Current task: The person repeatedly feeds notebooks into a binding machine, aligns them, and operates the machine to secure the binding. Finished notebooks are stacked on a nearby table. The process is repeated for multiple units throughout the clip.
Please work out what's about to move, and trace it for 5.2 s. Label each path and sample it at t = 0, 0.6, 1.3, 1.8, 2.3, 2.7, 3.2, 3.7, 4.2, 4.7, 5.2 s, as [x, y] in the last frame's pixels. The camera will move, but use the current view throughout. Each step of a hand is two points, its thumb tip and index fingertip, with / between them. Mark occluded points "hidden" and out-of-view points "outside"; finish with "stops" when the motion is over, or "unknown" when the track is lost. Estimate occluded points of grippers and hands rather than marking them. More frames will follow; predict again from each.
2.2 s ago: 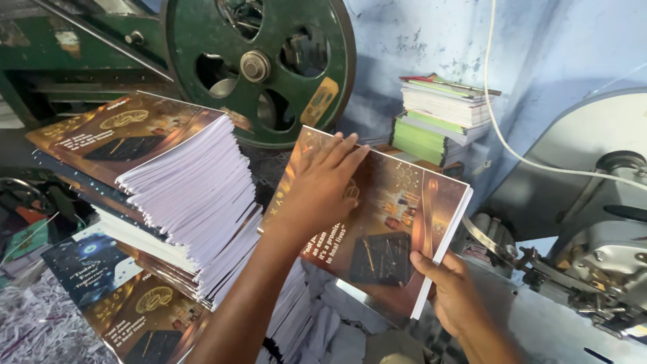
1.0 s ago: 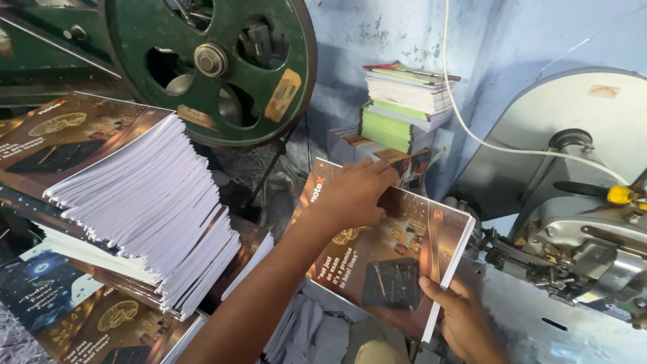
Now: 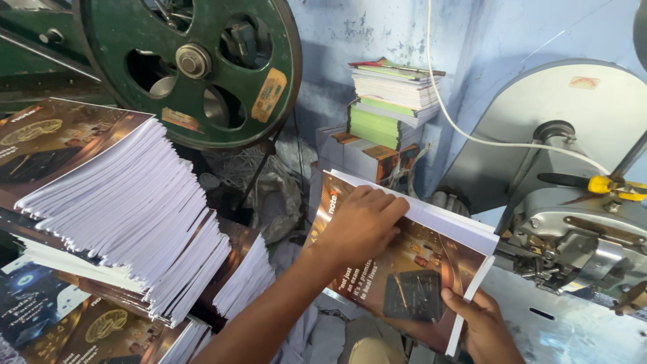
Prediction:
brown noteX notebook: [396, 259] [398, 268] [401, 249] [391, 239] [349, 223] [329, 223] [312, 222] [324, 241] [339, 254] [349, 261] [364, 269]
left hand: [398, 233]/[400, 212] [349, 213]/[336, 192] [332, 256]/[332, 243] [315, 253]/[321, 243] [282, 250]/[286, 237] [261, 253]/[262, 233] [199, 238]/[246, 230] [255, 232]/[259, 223] [295, 206]/[287, 199] [315, 208]/[296, 202] [328, 217]/[310, 211]
right hand: [450, 293]/[445, 267] [460, 299]/[448, 272] [469, 279]/[454, 261] [482, 277]/[475, 239] [440, 304]/[429, 268] [414, 300]/[401, 280] [379, 282]/[371, 264] [385, 263]/[383, 250] [399, 250]/[393, 245] [406, 252]/[409, 255] [415, 257]/[434, 277]

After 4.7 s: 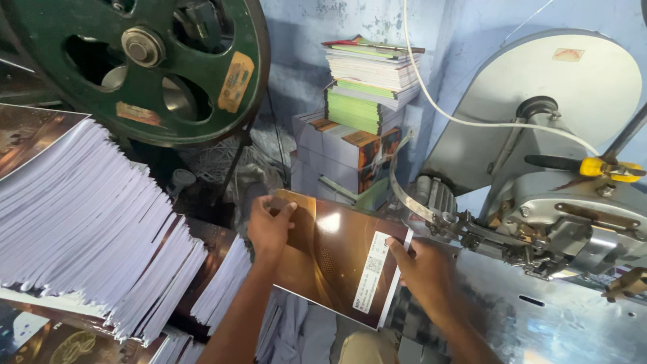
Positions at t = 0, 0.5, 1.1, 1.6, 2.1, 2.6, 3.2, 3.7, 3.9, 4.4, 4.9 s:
brown noteX notebook: [334, 258] [350, 265] [367, 270] [392, 278] [419, 288] [439, 295] [459, 301] [467, 304] [473, 304] [477, 307] [477, 309]
left hand: [294, 204]/[273, 199] [309, 213]/[290, 207] [325, 214]/[307, 207] [351, 222]/[331, 217] [373, 229]/[352, 224] [388, 235]/[365, 230] [409, 242]/[386, 235] [417, 246]/[407, 220] [423, 246]/[412, 221] [429, 248]/[416, 222] [431, 248]/[418, 221]
right hand: [392, 245]/[395, 248] [401, 249]/[421, 268] [422, 254]/[443, 265] [455, 265]/[470, 279] [483, 275]/[496, 288] [505, 281]/[518, 299] [531, 292]/[544, 307] [539, 297]/[560, 324] [545, 297]/[565, 322] [551, 298]/[583, 273] [557, 300]/[573, 273]

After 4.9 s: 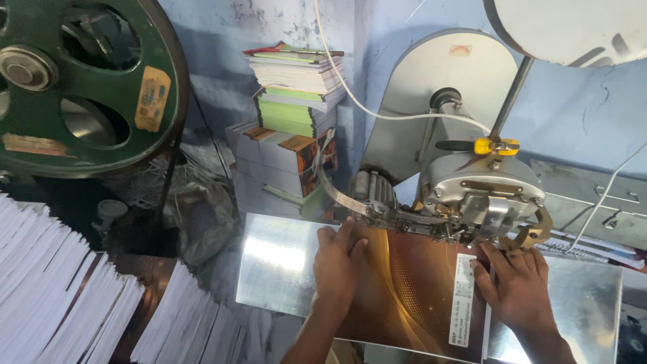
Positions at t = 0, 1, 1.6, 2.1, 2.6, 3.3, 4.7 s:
brown noteX notebook: [412, 291] [424, 292] [449, 297] [457, 299] [458, 301] [465, 302] [499, 306]
left hand: [365, 242]/[351, 218] [369, 252]/[362, 226] [393, 257]/[385, 231] [401, 261]/[393, 234] [404, 265]/[393, 234] [409, 265]/[399, 235] [430, 274]/[433, 248]
right hand: [477, 269]/[487, 243] [486, 269]/[493, 240] [484, 274]/[490, 243] [483, 274]/[488, 242] [484, 274]/[490, 241] [488, 274]/[495, 241] [496, 273]/[500, 240]

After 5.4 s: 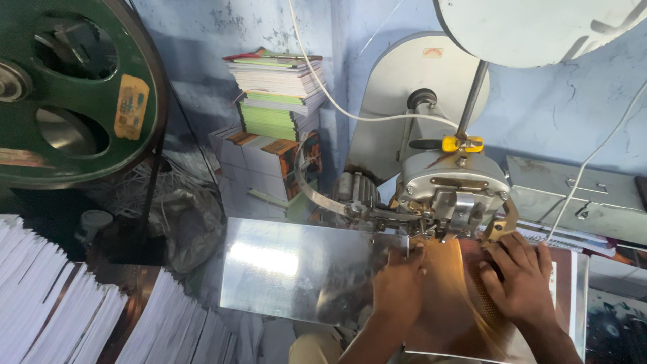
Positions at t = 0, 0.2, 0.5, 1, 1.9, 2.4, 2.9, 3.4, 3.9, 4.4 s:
brown noteX notebook: [487, 301] [489, 302] [490, 303] [489, 304] [503, 302] [511, 303] [524, 303] [542, 301] [570, 294] [609, 270]
left hand: [421, 273]/[423, 246] [424, 273]/[425, 247] [423, 274]/[425, 247] [424, 275]/[426, 248] [435, 286]/[435, 248] [449, 299]/[428, 242] [449, 304]/[428, 246] [445, 302]/[425, 246] [447, 303]/[429, 246] [453, 308]/[437, 250]
right hand: [484, 270]/[488, 244] [487, 271]/[491, 245] [488, 271]/[492, 245] [488, 271]/[493, 244] [514, 281]/[498, 236] [517, 278]/[511, 237] [541, 271]/[536, 240] [562, 263]/[566, 243] [621, 270]/[617, 261] outside

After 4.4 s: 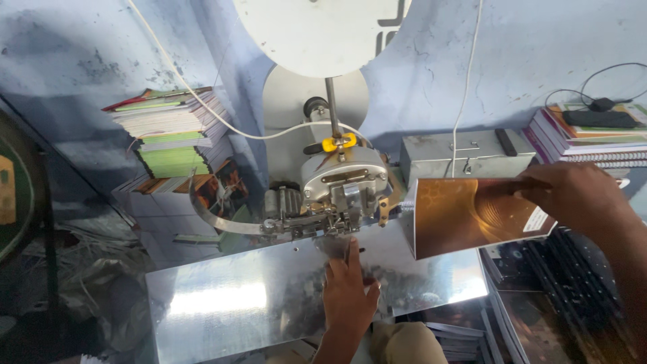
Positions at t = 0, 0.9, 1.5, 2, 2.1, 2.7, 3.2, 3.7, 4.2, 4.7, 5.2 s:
brown noteX notebook: [483, 214] [521, 182] [482, 209] [484, 214] [481, 214] [477, 219] [475, 221] [474, 224] [475, 232] [496, 236] [548, 243]
left hand: [378, 287]/[351, 240] [388, 287]/[360, 242] [400, 286]/[383, 255] [423, 256]/[420, 249] [424, 244]/[424, 237] [425, 228]/[439, 244] [425, 228]/[440, 243] [427, 229]/[440, 244] [424, 229]/[433, 244] [434, 230]/[443, 241] [435, 234]/[440, 243]
right hand: [522, 192]/[526, 181] [531, 180]/[532, 183] [497, 227]/[485, 216] [483, 246]/[468, 228] [478, 246]/[465, 231] [451, 262]/[448, 236] [495, 264]/[503, 250] [507, 258]/[546, 247] [518, 277]/[507, 273] [533, 290]/[523, 280] [579, 307]/[574, 297]

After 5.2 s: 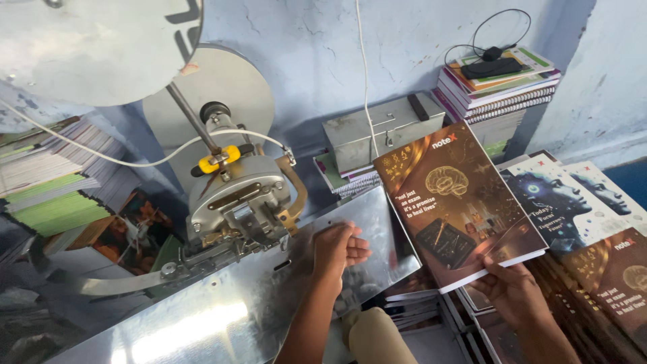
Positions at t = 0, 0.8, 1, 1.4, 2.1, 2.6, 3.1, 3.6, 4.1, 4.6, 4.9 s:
brown noteX notebook: [458, 205] [439, 248] [428, 251] [423, 256] hidden hidden hidden hidden hidden hidden hidden
left hand: [351, 226]/[359, 232] [355, 226]/[364, 235] [355, 225]/[364, 234] [353, 227]/[362, 236] [356, 229]/[363, 236] [354, 230]/[363, 235] [353, 232]/[365, 237] [349, 235]/[362, 241] [302, 262]/[306, 250] [222, 286]/[217, 274] [201, 290]/[189, 277]
right hand: [491, 260]/[487, 251] [457, 279]/[453, 274] [442, 278]/[440, 273] [424, 285]/[435, 287] [442, 212]/[443, 204] [399, 197]/[396, 184] [353, 219]/[344, 197] [343, 218]/[336, 206] [342, 218]/[335, 208] [338, 218]/[331, 209] [333, 221]/[329, 211]

